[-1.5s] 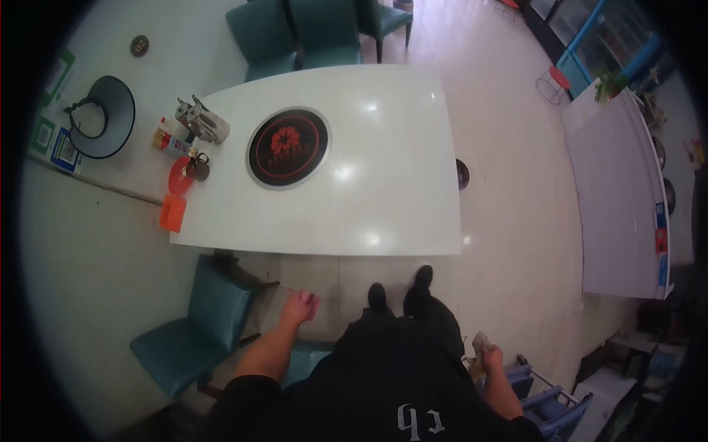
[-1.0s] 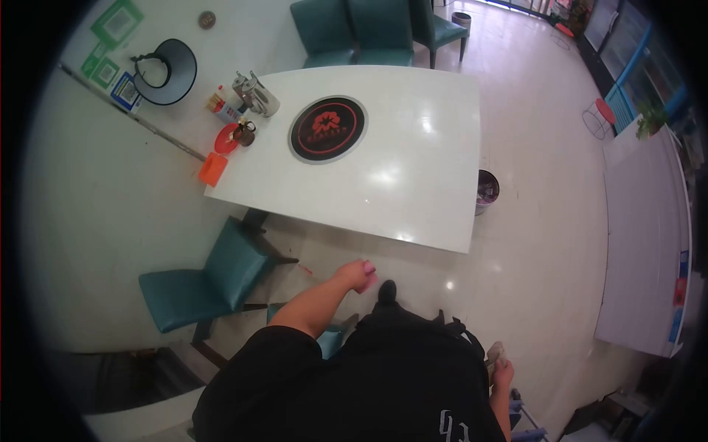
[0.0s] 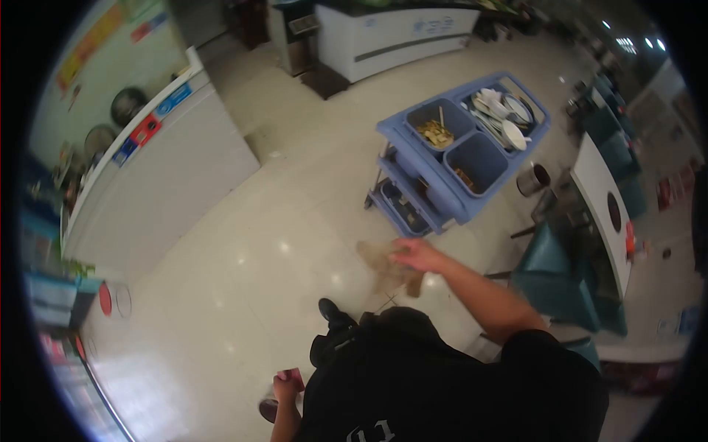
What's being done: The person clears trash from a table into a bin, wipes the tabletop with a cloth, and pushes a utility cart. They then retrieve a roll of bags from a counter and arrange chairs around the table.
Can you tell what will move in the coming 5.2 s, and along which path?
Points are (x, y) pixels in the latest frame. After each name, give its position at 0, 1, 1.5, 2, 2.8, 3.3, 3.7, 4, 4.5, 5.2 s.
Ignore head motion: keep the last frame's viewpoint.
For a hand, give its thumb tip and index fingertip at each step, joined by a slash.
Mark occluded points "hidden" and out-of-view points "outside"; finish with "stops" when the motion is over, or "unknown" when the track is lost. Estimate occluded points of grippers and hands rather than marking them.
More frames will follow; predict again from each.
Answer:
pink roll of bags: (292, 379) (388, 151) (423, 147) (415, 152) (415, 158) (410, 161) (410, 161) (409, 162) (413, 166) (259, 246)
beige cleaning cloth: (388, 269) (450, 199) (472, 170) (464, 183) (459, 193) (454, 196) stops
blue utility cart with dishes: (465, 149) (465, 149) (468, 143) (471, 139) (475, 132) (476, 130) (478, 127) (475, 127) (471, 124) (436, 131)
left hand: (293, 378)/(284, 378) (390, 152)/(384, 144) (420, 147)/(428, 140) (411, 151)/(422, 144) (411, 160)/(416, 152) (406, 164)/(411, 155) (407, 164)/(411, 155) (405, 165)/(410, 154) (408, 168)/(412, 157) (267, 242)/(261, 243)
right hand: (391, 258)/(390, 248) (496, 153)/(466, 144) (476, 172)/(471, 177) (447, 186)/(450, 189) (444, 198)/(445, 201) (438, 200)/(439, 205) (436, 199)/(438, 203) (435, 199)/(436, 206) (438, 200)/(439, 207) (442, 199)/(444, 205)

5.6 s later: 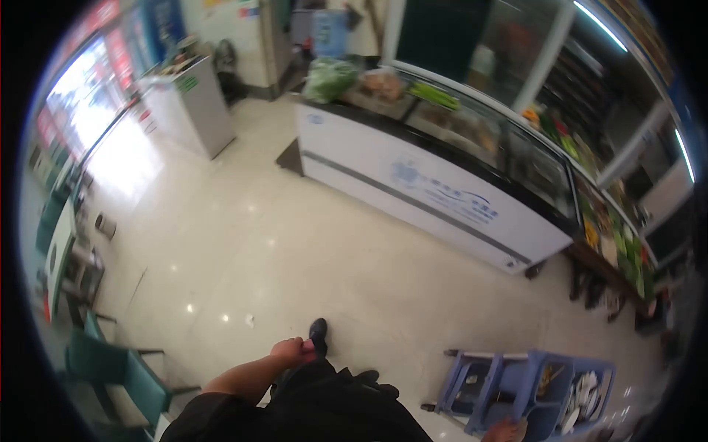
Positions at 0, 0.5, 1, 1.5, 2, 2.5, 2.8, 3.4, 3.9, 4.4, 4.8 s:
pink roll of bags: (309, 348) (234, 315) (212, 292) (190, 189) (215, 87) (211, 61) (198, 55) (178, 71) (186, 83) stops
blue utility cart with dishes: (537, 392) (501, 363) stops
left hand: (306, 353)/(292, 342) (242, 320)/(232, 322) (217, 292)/(211, 300) (193, 187)/(189, 196) (211, 91)/(215, 86) (209, 65)/(209, 62) (194, 66)/(192, 64) (184, 70)/(184, 69) stops
right hand: (499, 405)/(510, 403) (330, 329)/(330, 327) (297, 269)/(301, 268) (272, 147)/(274, 149) (213, 90)/(216, 93) (213, 60)/(211, 64) (201, 55)/(200, 57) (181, 72)/(180, 71) (185, 83)/(185, 85) (191, 73)/(191, 78) (192, 73)/(191, 77)

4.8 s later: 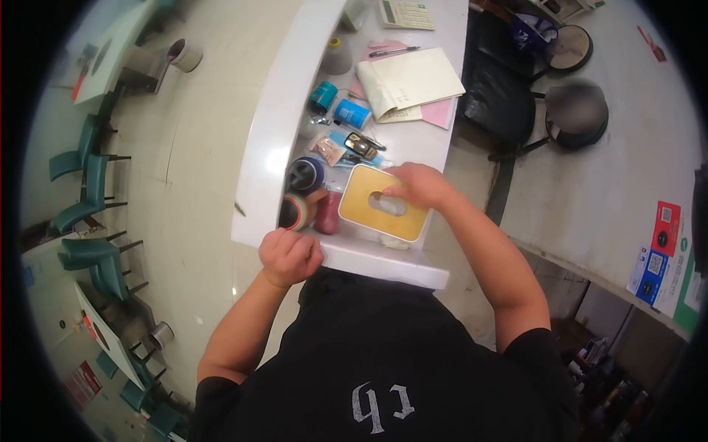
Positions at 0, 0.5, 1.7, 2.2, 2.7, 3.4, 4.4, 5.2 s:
tissue box with wooden lid: (385, 203) (386, 203) (378, 217) (379, 212) (379, 220) (379, 220) hidden hidden
crumpled white tissue: (394, 241) (394, 241) (423, 327) (402, 323) (442, 305) (457, 273) hidden hidden
right hand: (386, 197)/(385, 176) (429, 205)/(434, 201) (416, 332)/(417, 332) (398, 328)/(395, 329) (435, 312)/(433, 314) (460, 278)/(460, 279) (305, 259)/(309, 257) unknown

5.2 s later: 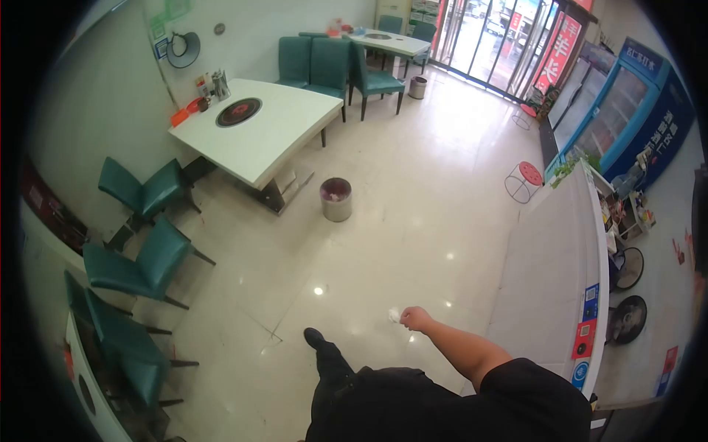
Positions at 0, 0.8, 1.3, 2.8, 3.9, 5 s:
crumpled white tissue: hidden (341, 192) (320, 164) hidden hidden hidden
teal padded chair: (149, 265) (149, 265) (149, 265) (149, 265) (141, 249) (192, 228)

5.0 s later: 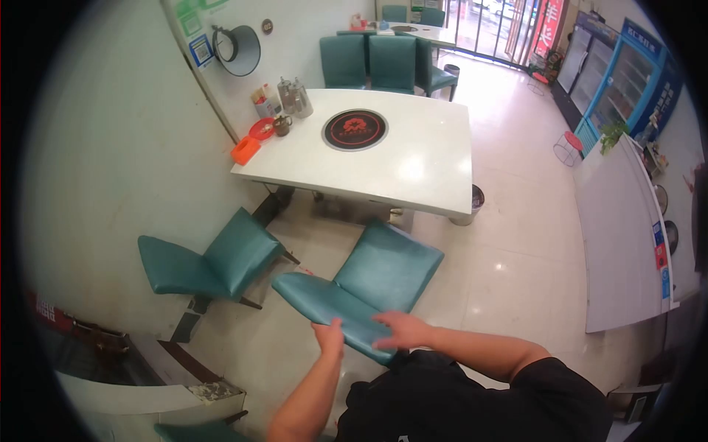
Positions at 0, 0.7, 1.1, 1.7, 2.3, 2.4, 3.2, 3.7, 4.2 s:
teal padded chair: (360, 290) (394, 267) (387, 265) (366, 261) (365, 258) (367, 260) (386, 267) (376, 259) (368, 256)
teal padded chair: (216, 262) (216, 262) (216, 262) (206, 261) (244, 245) (250, 242) (256, 243) stops
left hand: (336, 317)/(319, 310) (346, 327)/(347, 327) (173, 303)/(176, 308) (161, 272)/(163, 274) (215, 262)/(210, 260) (228, 256)/(223, 259) (236, 254)/(237, 257) (236, 250)/(238, 255) (234, 251)/(239, 261)
right hand: (379, 336)/(378, 319) (420, 323)/(410, 297) (343, 301)/(345, 275) (340, 299)/(344, 274) (339, 298)/(344, 274) (339, 297)/(344, 273) (341, 313)/(341, 292) (325, 291)/(327, 276) (323, 289)/(322, 272)

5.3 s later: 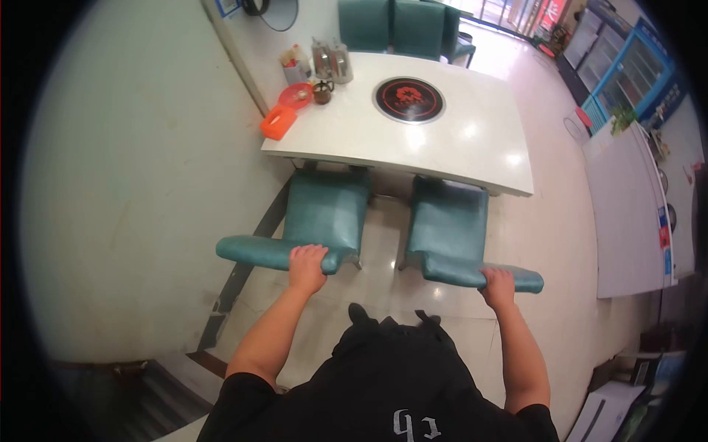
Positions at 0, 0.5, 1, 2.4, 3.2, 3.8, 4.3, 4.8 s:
teal padded chair: (454, 243) (475, 252) (509, 296) hidden hidden hidden hidden hidden
teal padded chair: (310, 227) (339, 233) (388, 269) hidden hidden hidden hidden hidden
left hand: (321, 269)/(326, 250) (319, 272)/(326, 250) (358, 283)/(353, 269) (581, 377)/(581, 373) (581, 436)/(583, 431) outside outside unknown
right hand: (482, 286)/(482, 272) (482, 280)/(481, 273) (490, 362)/(492, 350) (511, 439)/(504, 440) outside outside unknown

